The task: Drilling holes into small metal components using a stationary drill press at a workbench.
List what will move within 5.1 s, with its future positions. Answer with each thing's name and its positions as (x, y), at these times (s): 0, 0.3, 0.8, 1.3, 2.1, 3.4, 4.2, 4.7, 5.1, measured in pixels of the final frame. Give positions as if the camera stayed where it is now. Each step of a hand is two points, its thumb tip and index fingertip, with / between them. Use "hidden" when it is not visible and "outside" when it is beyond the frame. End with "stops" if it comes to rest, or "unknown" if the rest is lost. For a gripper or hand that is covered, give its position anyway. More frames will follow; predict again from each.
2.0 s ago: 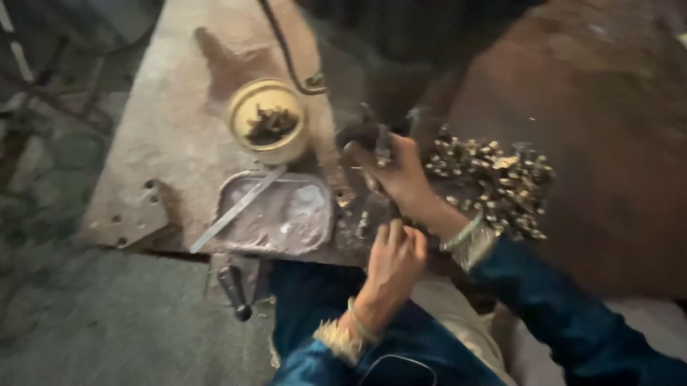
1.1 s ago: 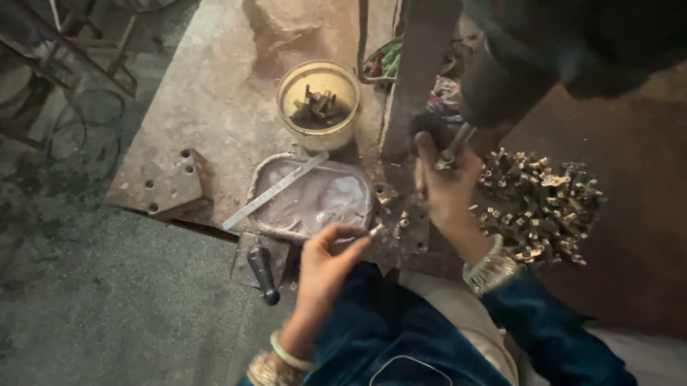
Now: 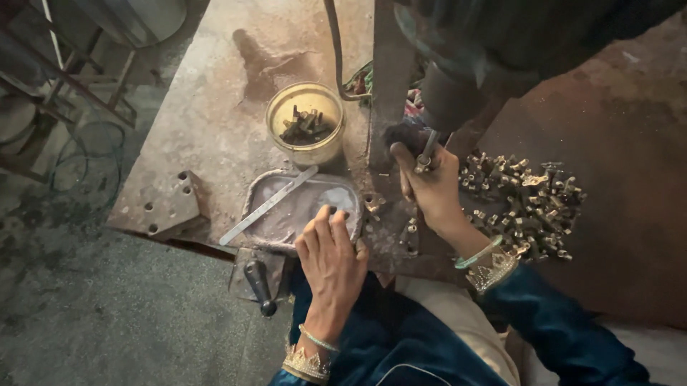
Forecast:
brass valve body: (410, 229) (410, 229) hidden hidden hidden (434, 147) (434, 156) (426, 161) (422, 168)
rectangular tray of grey paste: (302, 211) (289, 204) stops
flat metal strip: (269, 205) (258, 199) stops
dark rag: (404, 139) (406, 139) (409, 141) (405, 142) (407, 204) (436, 170) (434, 162) stops
small brass pin: hidden hidden (384, 210) (363, 237) hidden hidden hidden hidden hidden
left hand: (361, 245)/(341, 211) (341, 237)/(328, 206) (389, 229)/(385, 214) (365, 249)/(357, 228) (414, 231)/(409, 220) (449, 250)/(445, 220) (456, 225)/(452, 212) (417, 253)/(429, 228) (398, 241)/(399, 229)
right hand: (395, 148)/(402, 163) (395, 151)/(403, 165) (398, 147)/(406, 163) (394, 149)/(399, 163) (417, 249)/(430, 216) (417, 173)/(412, 164) (418, 182)/(405, 168) (421, 178)/(406, 168) (415, 179)/(403, 167)

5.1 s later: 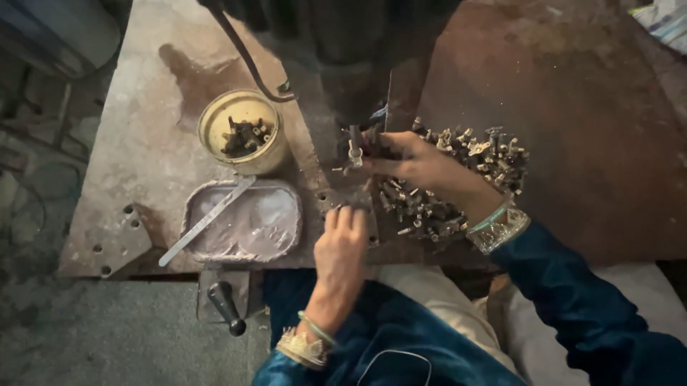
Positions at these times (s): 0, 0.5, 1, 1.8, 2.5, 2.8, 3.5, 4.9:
brass valve body: (354, 155) (367, 148) (367, 153) (366, 148) (364, 150) (364, 151) hidden hidden
brass valve body: hidden (362, 216) (354, 217) (354, 217) (354, 217) (354, 217) hidden (361, 158)
dark rag: (374, 146) (388, 157) (380, 164) (383, 158) (383, 161) (383, 163) (384, 173) (383, 165)
small brass pin: hidden hidden hidden (347, 232) (345, 192) (331, 220) hidden hidden
left hand: (362, 230)/(360, 218) (383, 249)/(385, 232) (287, 232)/(287, 226) (347, 249)/(342, 238) (343, 213)/(339, 196) (335, 231)/(327, 212) (347, 180)/(350, 150) (338, 176)/(330, 153)
right hand: (363, 166)/(349, 156) (370, 168)/(365, 152) (371, 166)/(364, 153) (369, 163)/(363, 154) (369, 165)/(362, 159) (366, 163)/(359, 153) (373, 181)/(365, 169) (369, 175)/(364, 166)

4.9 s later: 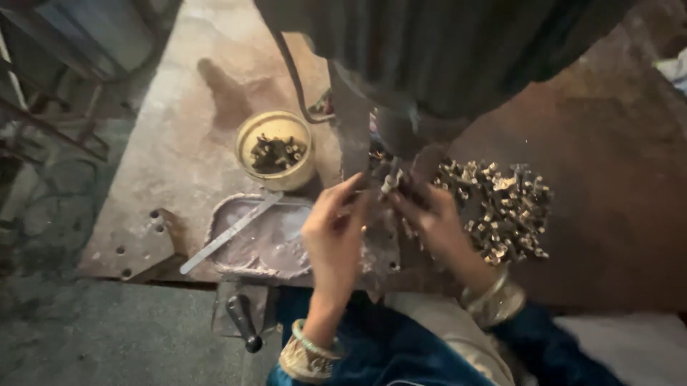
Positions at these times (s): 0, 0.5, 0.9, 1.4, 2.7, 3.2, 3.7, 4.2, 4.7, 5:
brass valve body: hidden hidden (431, 275) hidden (376, 247) stops
dark rag: (409, 191) (405, 173) (406, 166) (406, 169) (414, 192) (412, 190) (409, 192) stops
small brass pin: hidden hidden hidden hidden (317, 243) (369, 261) (370, 258) (367, 236) (363, 214) (350, 238)
left hand: (370, 201)/(363, 178) (419, 193)/(423, 180) (408, 271)/(421, 261) (384, 276)/(395, 244) (307, 251)/(308, 241) (370, 281)/(366, 269) (375, 274)/(368, 266) (376, 261)/(369, 248) (366, 233)/(360, 216) (357, 253)/(345, 231)

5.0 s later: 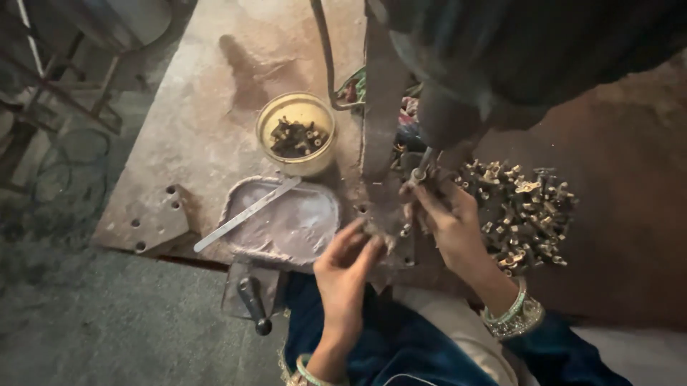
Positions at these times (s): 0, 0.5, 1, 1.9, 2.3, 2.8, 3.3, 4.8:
brass valve body: (405, 231) (415, 209) (419, 197) (430, 166) (417, 173) (424, 181) (418, 183) (427, 183)
brass valve body: hidden hidden hidden hidden hidden (440, 297) (440, 260) hidden
dark rag: (432, 190) (432, 212) (410, 232) (428, 180) (419, 178) (425, 172) stops
left hand: (376, 244)/(366, 221) (376, 235)/(386, 208) (366, 223)/(361, 205) (452, 239)/(457, 221) (425, 195)/(434, 180) (436, 308)/(430, 274) (417, 283)/(438, 263) (396, 242)/(394, 226)
right hand: (419, 189)/(411, 181) (421, 223)/(413, 214) (421, 251)/(415, 227) (413, 189)/(404, 183) (405, 192)/(414, 180) (417, 190)/(401, 176) (415, 187)/(402, 181) (415, 188)/(404, 181)

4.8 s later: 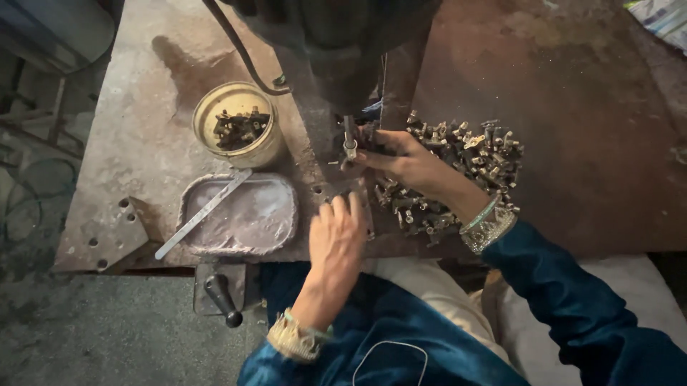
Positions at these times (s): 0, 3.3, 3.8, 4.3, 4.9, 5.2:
dark rag: (369, 140) (369, 148) (369, 155) stops

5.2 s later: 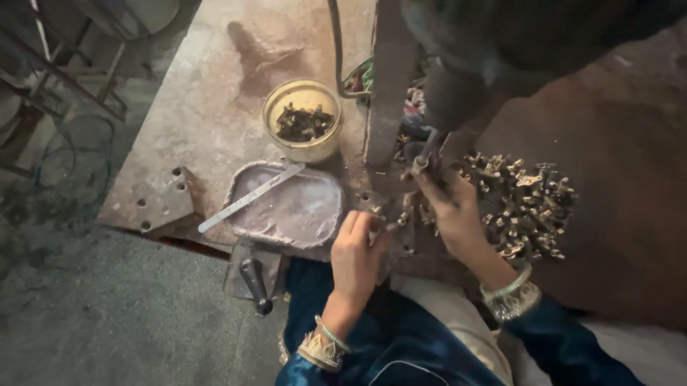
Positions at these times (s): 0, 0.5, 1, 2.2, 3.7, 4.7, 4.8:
brass valve body: (403, 219) (403, 219) hidden (417, 170) (407, 170) (423, 168) (420, 165)
dark rag: (435, 175) (435, 177) (430, 188) (433, 181) (428, 163) (438, 179) (437, 176)
small brass pin: (388, 227) (382, 203) hidden hidden hidden hidden hidden
left hand: (386, 231)/(381, 218) (389, 221)/(382, 202) (398, 197)/(406, 169) (415, 181)/(402, 157) (390, 261)/(409, 235) (327, 227)/(333, 216) (323, 226)/(327, 217)
right hand: (420, 178)/(413, 168) (419, 178)/(413, 172) (419, 199)/(412, 185) (419, 191)/(411, 177) (418, 179)/(403, 167) (425, 179)/(418, 168) (424, 180)/(416, 169)

